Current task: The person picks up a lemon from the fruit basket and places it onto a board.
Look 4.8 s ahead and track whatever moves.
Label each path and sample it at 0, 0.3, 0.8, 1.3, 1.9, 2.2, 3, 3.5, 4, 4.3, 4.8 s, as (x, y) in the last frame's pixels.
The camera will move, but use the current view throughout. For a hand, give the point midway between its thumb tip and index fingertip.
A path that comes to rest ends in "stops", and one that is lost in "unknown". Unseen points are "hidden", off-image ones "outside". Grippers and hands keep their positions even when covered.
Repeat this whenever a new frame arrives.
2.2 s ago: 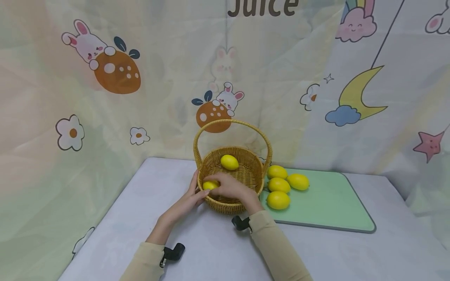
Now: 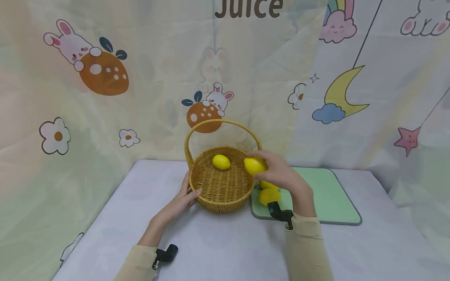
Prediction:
yellow lemon: (255, 165) (267, 167) (287, 179) (292, 191) (297, 197) stops
right hand: (252, 168) (264, 170) (286, 182) (292, 193) (298, 195) (294, 192) (277, 175) (244, 181) (228, 187) (225, 178) (224, 161)

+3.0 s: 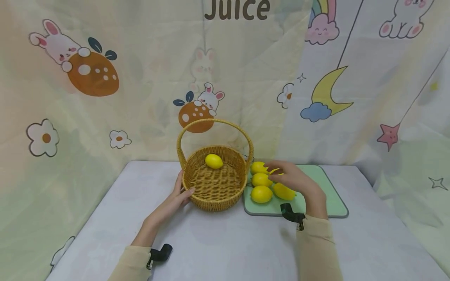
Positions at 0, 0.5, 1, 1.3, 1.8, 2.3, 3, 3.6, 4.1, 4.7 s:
yellow lemon: (214, 162) (214, 162) (214, 162) (214, 162) (212, 160) (210, 161) (204, 168) (203, 180) (209, 187) (223, 181)
right hand: (268, 172) (236, 179) (220, 185) (217, 176) (217, 160) (212, 161) (202, 167) (203, 180) (207, 188) (224, 183)

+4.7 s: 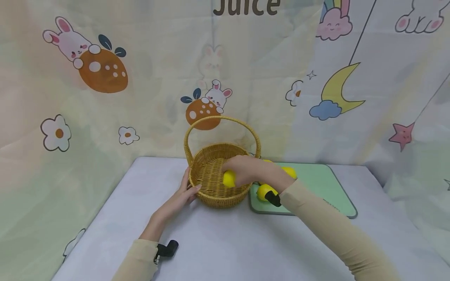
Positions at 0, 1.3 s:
yellow lemon: (230, 179) (291, 202)
right hand: (231, 181) (292, 204)

